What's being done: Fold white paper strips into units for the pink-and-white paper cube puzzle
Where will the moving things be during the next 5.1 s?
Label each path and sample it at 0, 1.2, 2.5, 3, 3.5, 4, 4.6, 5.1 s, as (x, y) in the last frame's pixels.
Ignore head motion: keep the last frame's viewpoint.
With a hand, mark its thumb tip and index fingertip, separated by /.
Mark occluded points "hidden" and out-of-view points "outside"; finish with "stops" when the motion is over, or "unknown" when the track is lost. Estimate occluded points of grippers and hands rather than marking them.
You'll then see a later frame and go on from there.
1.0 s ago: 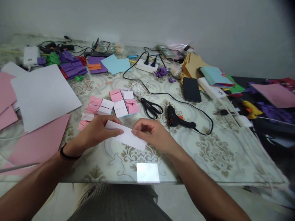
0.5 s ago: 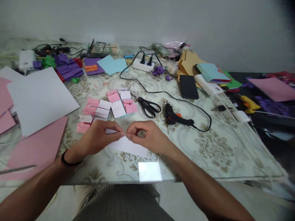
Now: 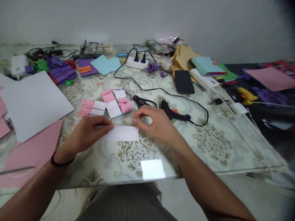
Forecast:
white folded paper strip: (119, 133) (120, 135) (117, 129) (114, 134) (112, 127) (118, 127) (120, 144) (126, 153)
left hand: (114, 127)/(113, 130) (115, 128)/(116, 132) (116, 123)/(117, 130) (111, 122)/(114, 130) (108, 122)/(109, 130) (113, 123)/(114, 132) (118, 135)/(108, 144) (120, 136)/(111, 151)
right hand: (135, 120)/(135, 122) (127, 128)/(127, 127) (123, 127)/(124, 127) (125, 145)/(108, 145) (131, 121)/(119, 118) (120, 131)/(122, 123) (120, 134)/(125, 141) (120, 135)/(125, 145)

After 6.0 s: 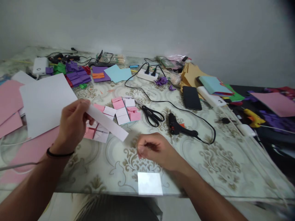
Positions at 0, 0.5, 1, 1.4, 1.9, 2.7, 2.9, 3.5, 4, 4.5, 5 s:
white folded paper strip: (106, 122) (122, 133) (125, 135) (124, 138) (126, 146) (129, 138) (131, 137) (134, 141) stops
left hand: (91, 103)/(90, 115) (116, 118)/(116, 132) (126, 132)/(126, 132) (125, 130)/(124, 134) (127, 136)/(128, 139) (125, 130)/(119, 143) (124, 130)/(116, 144) (129, 139)/(130, 149) (129, 136)/(132, 132) (126, 135)/(129, 133) (125, 134)/(130, 134)
right hand: (135, 147)/(141, 155) (129, 144)/(128, 139) (129, 141)/(127, 132) (129, 142)/(126, 130) (129, 149)/(119, 150) (132, 138)/(137, 147) (133, 136)/(138, 144) (133, 138)/(139, 136) (133, 139)/(137, 137) (135, 135)/(140, 139) (138, 133)/(139, 137)

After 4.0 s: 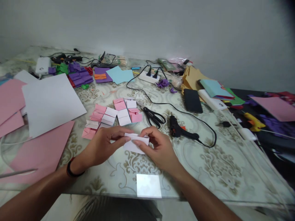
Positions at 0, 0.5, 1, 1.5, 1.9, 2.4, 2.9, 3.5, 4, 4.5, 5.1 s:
white folded paper strip: (136, 144) (135, 141) (135, 142) (135, 141) (132, 134) (132, 133) (133, 139) (133, 142) (132, 146) (130, 149) (130, 144)
left hand: (131, 138)/(133, 134) (128, 136)/(131, 135) (127, 136)/(132, 135) (128, 139)/(133, 137) (126, 136)/(130, 131) (127, 135)/(129, 125) (129, 135)/(129, 139) (129, 136)/(127, 145) (130, 140)/(125, 151) (130, 145)/(119, 154) (132, 139)/(129, 155)
right hand: (135, 141)/(139, 139) (137, 137)/(142, 141) (140, 135)/(141, 139) (142, 131)/(142, 138) (137, 133)/(141, 143) (135, 134)/(139, 145) (136, 134)/(139, 142) (139, 132)/(141, 144) (138, 136)/(140, 143) (136, 138)/(139, 144) (138, 135)/(140, 139)

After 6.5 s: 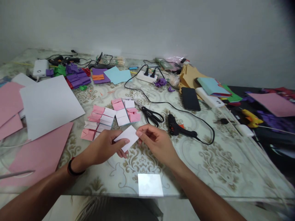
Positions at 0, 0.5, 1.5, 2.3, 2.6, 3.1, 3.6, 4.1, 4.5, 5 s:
white folded paper strip: (127, 138) (128, 136) (132, 147) (121, 131) (132, 138) (126, 157) (127, 143) (135, 147) (134, 149) (121, 142)
left hand: (129, 140)/(125, 147) (129, 145)/(128, 147) (130, 142)/(125, 147) (112, 124)/(114, 128) (125, 136)/(125, 140) (129, 142)/(128, 148) (123, 129)/(119, 136) (131, 143)/(128, 149) (130, 143)/(129, 148) (113, 126)/(111, 135)
right hand: (135, 133)/(136, 135) (137, 131)/(137, 138) (132, 140)/(133, 142) (144, 135)/(146, 136) (142, 132)/(143, 133) (130, 147)/(133, 148) (137, 138)/(139, 138) (132, 140)/(134, 141) (132, 141)/(134, 143) (137, 144)/(141, 145)

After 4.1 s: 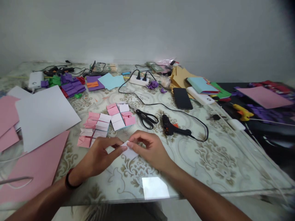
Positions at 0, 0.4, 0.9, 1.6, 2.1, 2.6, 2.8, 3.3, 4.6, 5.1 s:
white folded paper strip: (130, 150) (129, 153) (116, 147) (120, 158) (128, 143) (126, 148) (125, 145) (131, 160) (119, 149) (120, 155)
left hand: (126, 147)/(124, 154) (125, 147)/(125, 152) (107, 132)/(106, 141) (120, 138)/(116, 148) (123, 141)/(127, 137) (125, 143)/(125, 144) (124, 143)/(124, 143) (119, 148)/(130, 142) (121, 140)/(120, 131) (124, 144)/(124, 136)
right hand: (127, 144)/(128, 145) (127, 145)/(129, 147) (132, 148)/(135, 148) (129, 155)/(120, 150) (130, 139)/(130, 141) (126, 143)/(128, 143) (128, 142)/(127, 139) (133, 145)/(126, 146) (126, 144)/(128, 137) (127, 144)/(125, 138)

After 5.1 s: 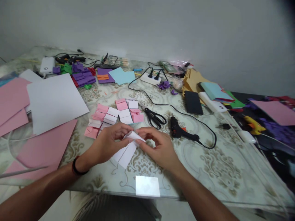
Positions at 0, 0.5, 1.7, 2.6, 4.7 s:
white folded paper strip: (128, 149) (127, 147) (126, 156) (126, 157) (126, 154)
left hand: (133, 138)/(133, 132) (130, 134)/(133, 127) (129, 146)/(124, 151) (133, 143)/(127, 152) (133, 142)/(129, 149)
right hand: (136, 139)/(135, 133) (136, 137)/(135, 131) (133, 141)/(135, 144) (133, 140)/(136, 144) (138, 137)/(144, 147)

